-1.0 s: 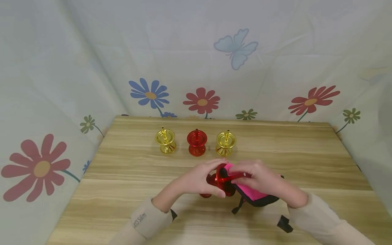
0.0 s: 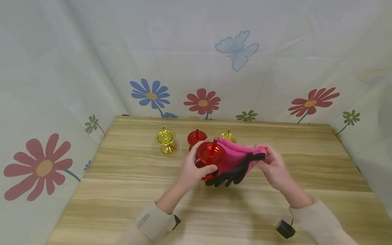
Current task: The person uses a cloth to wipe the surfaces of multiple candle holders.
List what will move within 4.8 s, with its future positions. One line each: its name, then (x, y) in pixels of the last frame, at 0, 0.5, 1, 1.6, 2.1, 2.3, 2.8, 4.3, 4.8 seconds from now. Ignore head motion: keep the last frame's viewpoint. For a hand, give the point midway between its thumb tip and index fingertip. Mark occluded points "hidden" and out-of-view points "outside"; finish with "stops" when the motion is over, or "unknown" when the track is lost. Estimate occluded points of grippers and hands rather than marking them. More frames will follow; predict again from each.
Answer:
red metallic candle holder: (211, 158) (210, 153) (210, 153) (219, 160) (220, 164) (222, 165) (226, 162) (228, 160) (231, 166)
pink cloth with black trim: (235, 161) (222, 173) (224, 172) (229, 180) (235, 178) (235, 178) (240, 175) stops
left hand: (208, 150) (209, 147) (208, 147) (217, 152) (214, 152) (215, 152) (214, 147) (219, 150) (219, 150)
right hand: (247, 155) (231, 166) (213, 167) (220, 163) (226, 163) (229, 164) (234, 160) (236, 156) unknown

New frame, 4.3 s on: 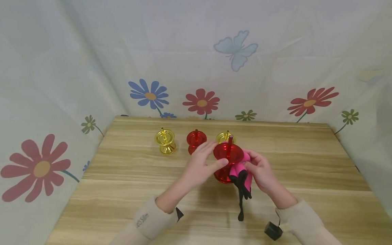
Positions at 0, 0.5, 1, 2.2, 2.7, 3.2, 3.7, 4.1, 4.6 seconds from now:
red metallic candle holder: (227, 160) (230, 166) (228, 159) (230, 164) (235, 174) (245, 166) (254, 153) (258, 150) (258, 152)
pink cloth with black trim: (241, 174) (242, 173) (243, 173) (246, 177) (254, 177) (278, 170) (301, 163) (322, 160) (305, 158)
left hand: (219, 150) (218, 151) (221, 153) (228, 162) (230, 167) (240, 161) (248, 151) (252, 147) (251, 148)

